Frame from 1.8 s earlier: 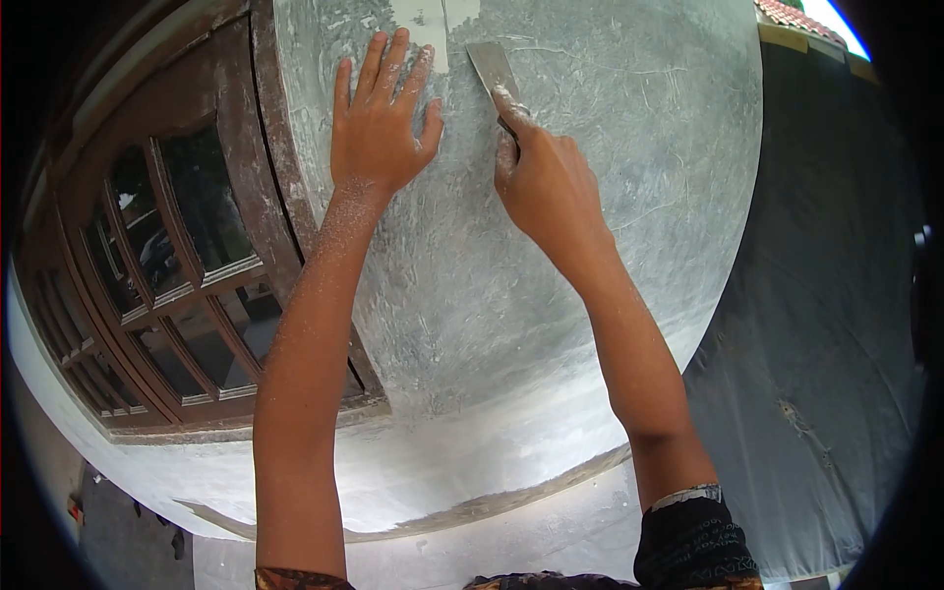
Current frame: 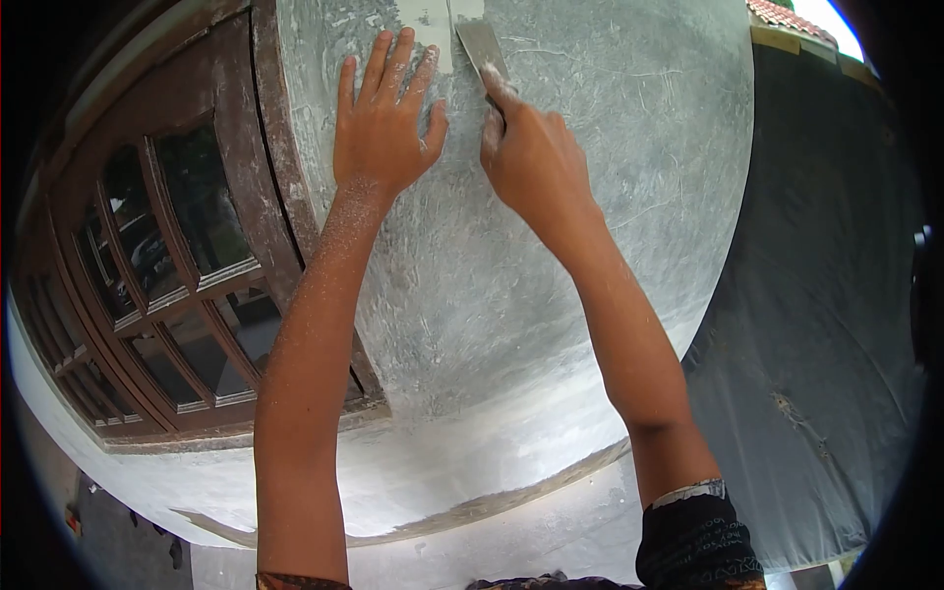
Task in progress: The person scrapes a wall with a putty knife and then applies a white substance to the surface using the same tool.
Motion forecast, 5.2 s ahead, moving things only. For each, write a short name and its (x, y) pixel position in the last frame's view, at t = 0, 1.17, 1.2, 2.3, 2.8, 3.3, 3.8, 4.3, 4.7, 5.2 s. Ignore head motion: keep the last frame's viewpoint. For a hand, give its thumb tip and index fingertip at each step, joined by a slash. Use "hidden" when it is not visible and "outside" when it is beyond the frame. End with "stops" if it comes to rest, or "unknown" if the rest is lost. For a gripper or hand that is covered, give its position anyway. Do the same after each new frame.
metal putty knife: (488, 62) (483, 67) (487, 76) (487, 70) (491, 48) (501, 70) (506, 48) (510, 79) (509, 65) (498, 49)
right hand: (497, 129)/(493, 88) (493, 131)/(488, 90) (493, 132)/(488, 91) (495, 126)/(490, 88) (500, 117)/(497, 68) (510, 125)/(504, 86) (514, 116)/(510, 72) (518, 130)/(512, 90) (516, 124)/(511, 85) (501, 121)/(497, 78)

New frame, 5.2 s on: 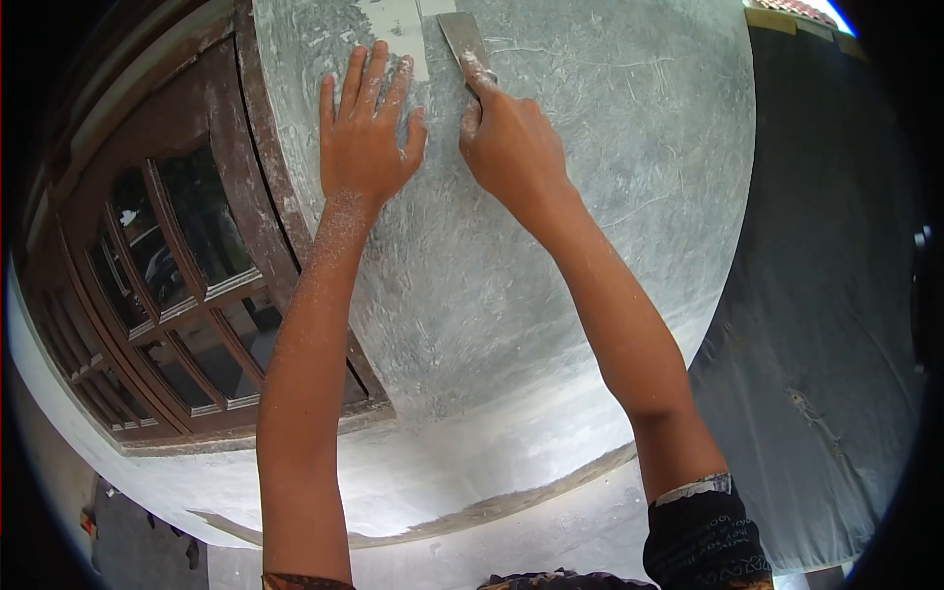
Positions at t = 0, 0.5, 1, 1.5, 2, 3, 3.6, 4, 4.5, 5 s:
metal putty knife: (469, 52) (467, 100) (447, 41) (455, 56) (449, 63) (472, 59) (474, 68) (475, 63) (478, 41) (478, 66)
left hand: (410, 110)/(407, 61) (408, 108)/(406, 59) (409, 104)/(406, 59) (473, 134)/(436, 102) (472, 97)/(413, 65) (495, 92)/(444, 66) (490, 106)/(443, 79) (493, 96)/(445, 73) (498, 78)/(448, 54) (496, 103)/(450, 73)
right hand: (478, 124)/(473, 81) (472, 167)/(473, 105) (448, 96)/(447, 56) (451, 91)/(444, 58) (532, 22)/outside (519, 44)/(502, 5) (521, 47)/(506, 6) (520, 49)/(507, 6) stops

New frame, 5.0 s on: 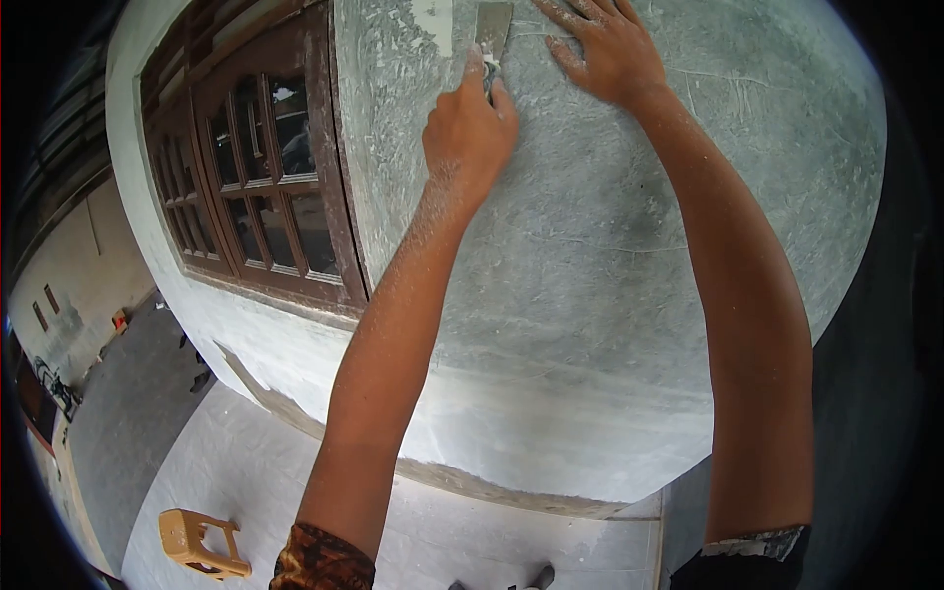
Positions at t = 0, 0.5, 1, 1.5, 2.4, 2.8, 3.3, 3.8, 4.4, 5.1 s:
metal putty knife: (491, 47) (487, 39) (484, 34) (480, 45) (479, 25) (478, 32) (478, 39) stops
left hand: (499, 84)/(470, 52) (497, 78)/(469, 49) (492, 76)/(464, 44) (487, 85)/(459, 52) (488, 67)/(460, 38) (483, 76)/(454, 41) (486, 76)/(457, 48) (487, 74)/(458, 44) (479, 82)/(453, 51) (481, 86)/(453, 48)

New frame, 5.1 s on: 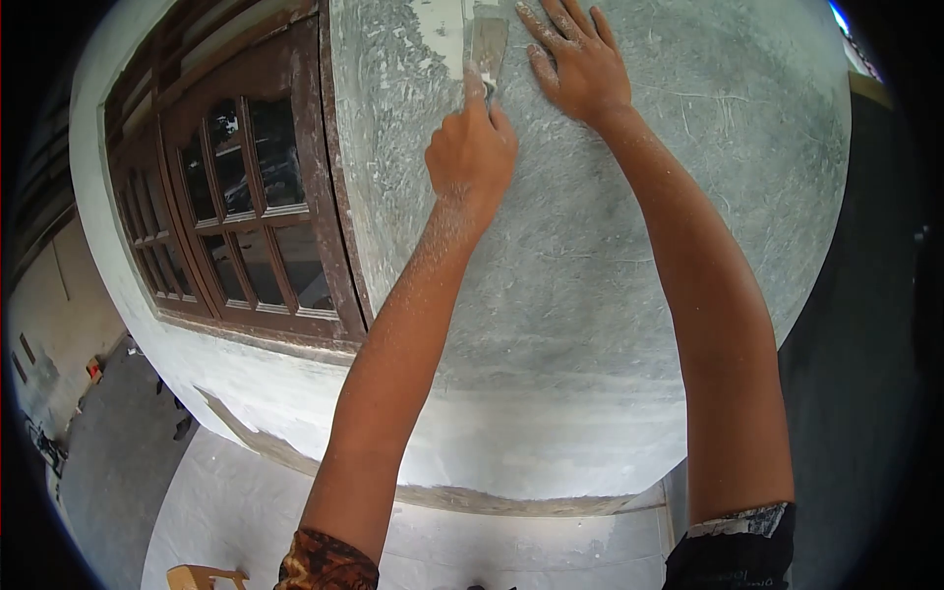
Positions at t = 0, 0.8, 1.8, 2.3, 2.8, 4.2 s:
metal putty knife: (488, 62) (487, 74) (480, 63) (480, 63) (483, 46) (487, 35)
left hand: (495, 111)/(464, 71) (495, 118)/(465, 82) (490, 108)/(457, 70) (490, 106)/(457, 71) (494, 91)/(461, 55) (498, 77)/(465, 46)

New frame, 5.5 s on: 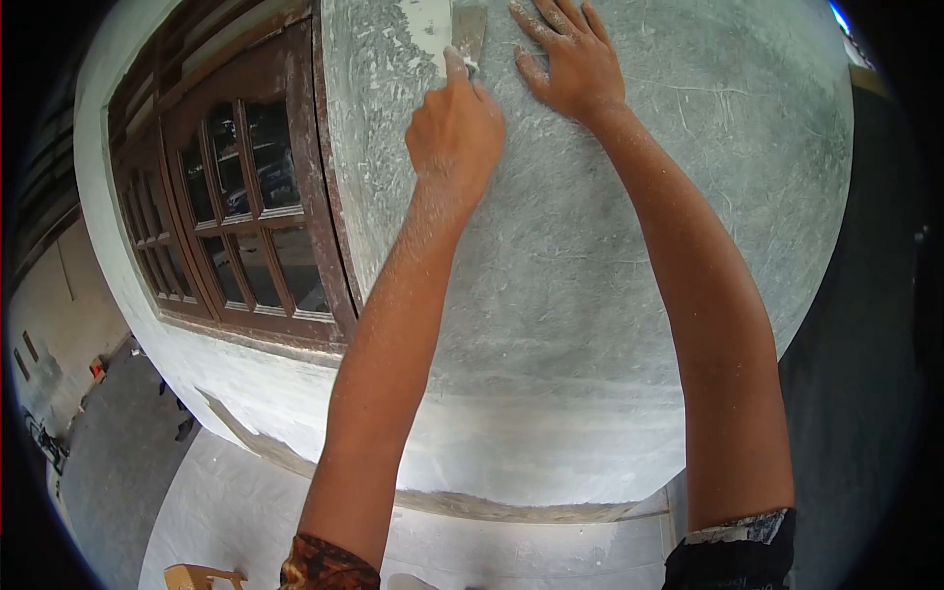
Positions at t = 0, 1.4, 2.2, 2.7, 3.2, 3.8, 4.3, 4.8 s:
metal putty knife: (469, 50) (470, 53) (475, 21) (474, 51) (466, 29) (470, 42) (475, 17) (479, 37)
left hand: (479, 87)/(448, 58) (481, 90)/(448, 63) (486, 62)/(452, 32) (489, 84)/(453, 58) (480, 65)/(446, 38) (480, 77)/(446, 49) (487, 56)/(454, 31) (493, 67)/(464, 49)

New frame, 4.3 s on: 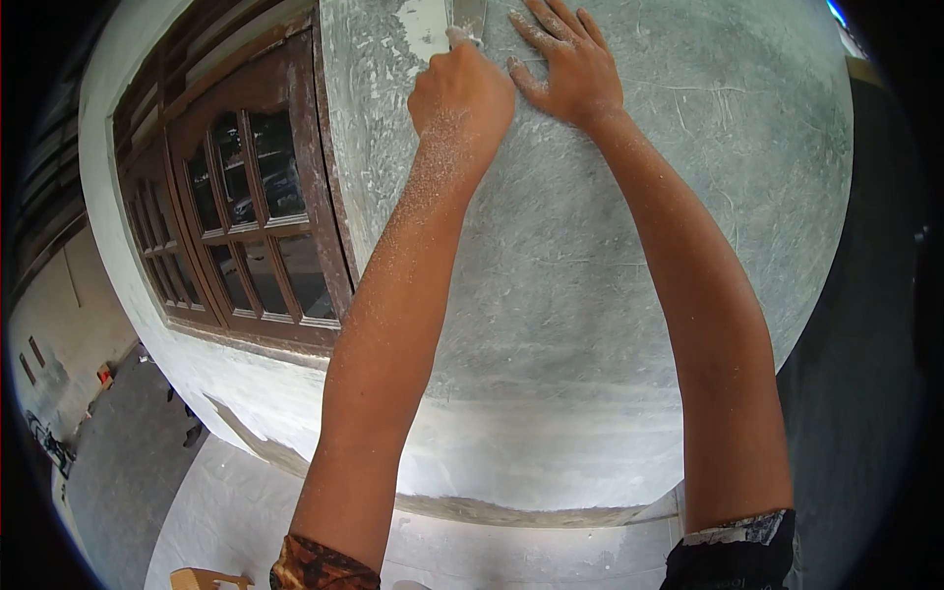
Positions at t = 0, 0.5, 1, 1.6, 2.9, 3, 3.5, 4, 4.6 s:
metal putty knife: (470, 25) (475, 45) (473, 21) (467, 38) (456, 35) (455, 34) (452, 18) (458, 44) (466, 19)
left hand: (483, 63)/(451, 39) (489, 74)/(461, 57) (488, 65)/(455, 43) (482, 69)/(448, 47) (463, 64)/(437, 49) (462, 65)/(437, 52) (459, 56)/(434, 35) (468, 75)/(439, 54) (481, 61)/(449, 36)

